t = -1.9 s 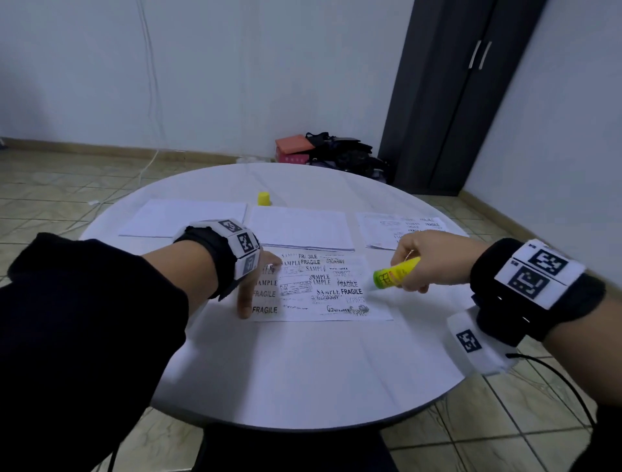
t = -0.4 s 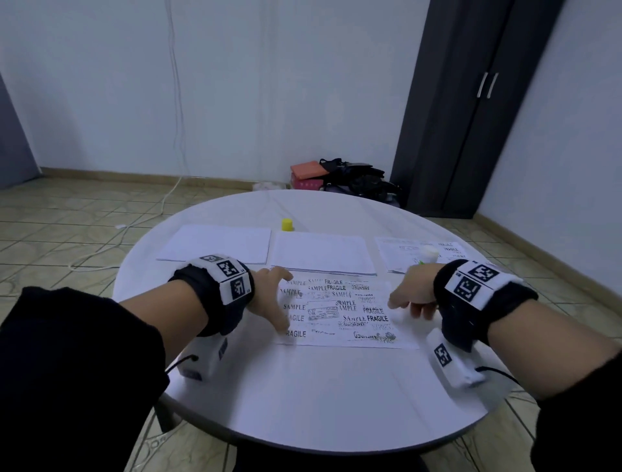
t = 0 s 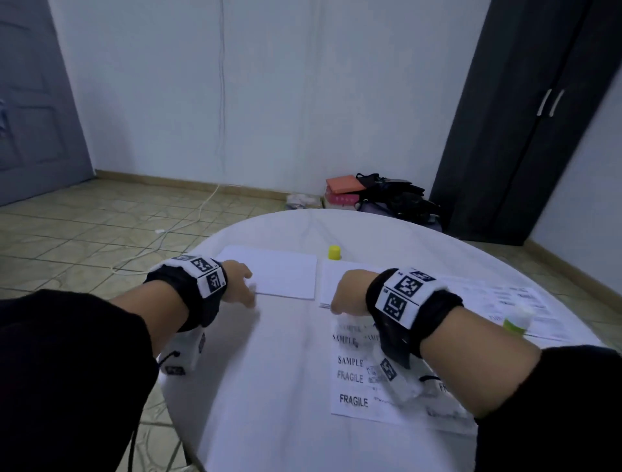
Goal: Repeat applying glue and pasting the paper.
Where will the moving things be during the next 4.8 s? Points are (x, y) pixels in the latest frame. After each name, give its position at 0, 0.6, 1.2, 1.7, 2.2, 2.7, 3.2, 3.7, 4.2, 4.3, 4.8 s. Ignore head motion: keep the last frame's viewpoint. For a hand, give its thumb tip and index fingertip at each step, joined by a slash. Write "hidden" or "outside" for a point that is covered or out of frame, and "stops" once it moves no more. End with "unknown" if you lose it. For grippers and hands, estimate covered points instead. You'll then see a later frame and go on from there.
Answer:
blank white paper sheet: (268, 272) (265, 261) (266, 261) (252, 259) (252, 259) (247, 259) (262, 259) (304, 241) (415, 351) (417, 364) (420, 373)
left hand: (252, 303)/(246, 271) (242, 279)/(214, 266) (235, 287)/(238, 238) (220, 264)/(213, 268) (218, 263)/(217, 265) (218, 262)/(221, 267) (217, 261)/(217, 267) (249, 272)/(246, 262) (336, 360)/(347, 343) (341, 372)/(351, 357) (347, 391)/(355, 369)
right hand: (336, 309)/(344, 306) (282, 284)/(290, 285) (283, 286)/(288, 285) (281, 287)/(289, 288) (233, 288)/(252, 270) (260, 264)/(260, 257) (309, 260)/(307, 256) (351, 257)/(352, 238) (498, 398)/(504, 387) (505, 411)/(509, 400) (504, 420)/(505, 405)

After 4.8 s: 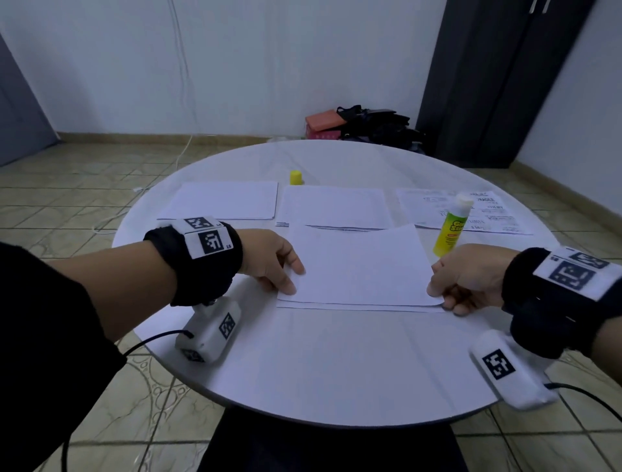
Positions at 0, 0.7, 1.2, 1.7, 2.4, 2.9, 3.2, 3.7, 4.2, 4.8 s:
left hand: (295, 291)/(303, 272) (292, 296)/(301, 275) (294, 296)/(301, 276) (294, 298)/(301, 277) (295, 301)/(303, 278) (288, 302)/(300, 280) (290, 303)/(301, 280) (291, 304)/(301, 281) (294, 288)/(302, 278) (294, 288)/(306, 278)
right hand: (440, 299)/(440, 286) (437, 301)/(435, 285) (439, 302)/(437, 284) (439, 303)/(436, 286) (440, 301)/(437, 287) (434, 300)/(443, 290) (434, 303)/(438, 290) (436, 303)/(441, 288) (430, 295)/(406, 265) (432, 297)/(408, 268)

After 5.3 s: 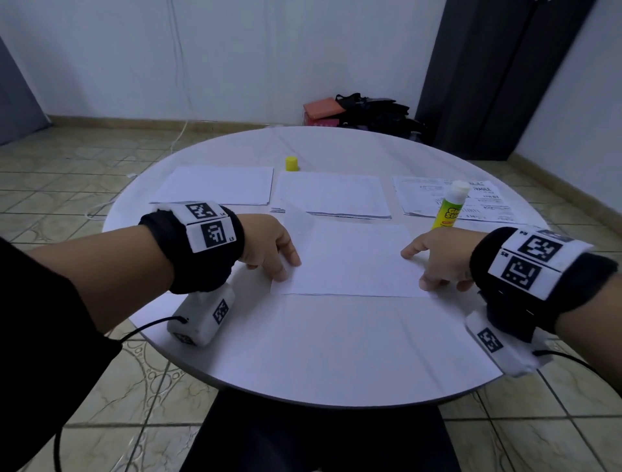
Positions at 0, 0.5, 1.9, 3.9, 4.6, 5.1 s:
blank white paper sheet: (350, 257) (370, 261) (347, 253) stops
left hand: (286, 274)/(295, 261) (374, 267)/(348, 240) (278, 296)/(290, 240) (340, 293)/(332, 234) (277, 295)/(287, 235) (277, 294)/(287, 242)
right hand: (423, 281)/(402, 253) (428, 269)/(407, 252) (338, 280)/(313, 266) (429, 290)/(412, 254) (376, 285)/(355, 280) (290, 277)/(279, 248)

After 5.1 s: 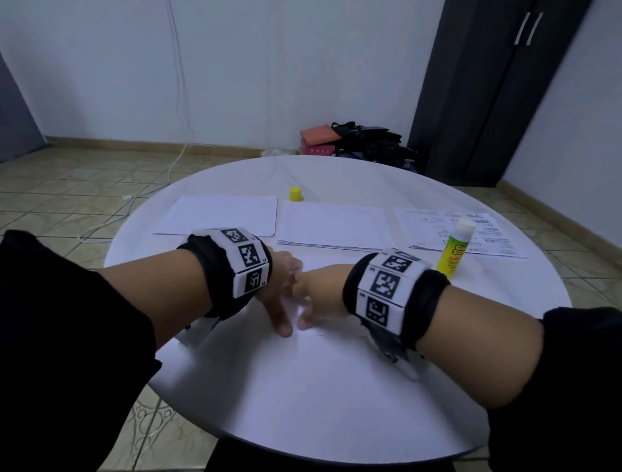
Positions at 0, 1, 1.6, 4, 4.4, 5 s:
left hand: (286, 333)/(294, 275) (286, 331)/(297, 258) (301, 309)/(303, 239) (402, 267)/(389, 245) (417, 229)/(410, 209) (412, 239)/(400, 195)
right hand: (301, 316)/(288, 284) (439, 341)/(413, 289) (436, 339)/(403, 279) unknown

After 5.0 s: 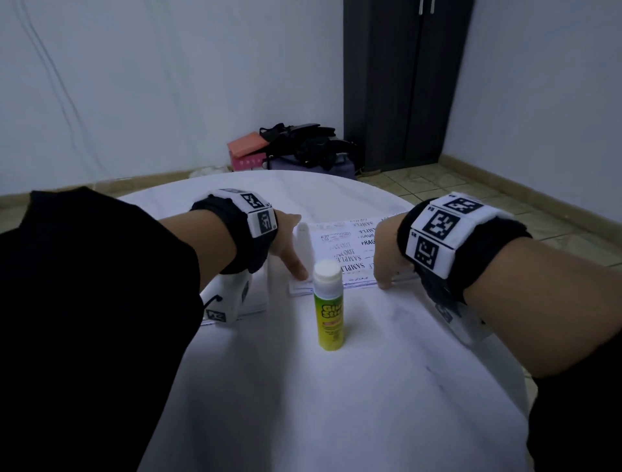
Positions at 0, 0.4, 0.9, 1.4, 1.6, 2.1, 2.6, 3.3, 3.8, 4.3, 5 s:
yellow glue stick: (328, 306) (328, 306) (328, 306) (328, 306) (328, 306) (322, 313) (80, 339) (120, 333) (132, 328) outside outside
printed SAMPLE/FRAGILE sheet: (350, 251) (352, 252) (349, 241) (316, 235) (233, 256) (173, 427) (156, 434) stops
left hand: (306, 274)/(292, 212) (306, 269)/(315, 241) (307, 258)/(307, 253) (242, 233)/(240, 220) (163, 257)/(154, 244) outside/(83, 404) outside/(73, 439) outside/(73, 427) outside/(82, 391) outside/(73, 422) outside/(85, 395)
right hand: (381, 279)/(388, 269) (377, 285)/(385, 270) (337, 273)/(363, 260) (387, 297)/(405, 273) (383, 335)/(383, 267) (316, 337)/(343, 322) (81, 334)/(129, 326) (137, 312)/(157, 311) (148, 323)/(165, 313) outside outside

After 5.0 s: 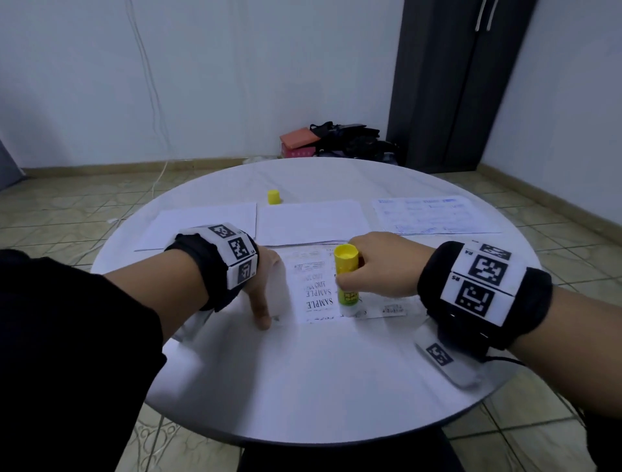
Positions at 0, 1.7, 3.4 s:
yellow glue stick: (347, 278) (412, 227) hidden
left hand: (264, 329)/(273, 270) (262, 328)/(290, 248) (210, 252)/(204, 222)
right hand: (337, 278)/(355, 275) (422, 244)/(417, 242) (295, 241)/(298, 241)

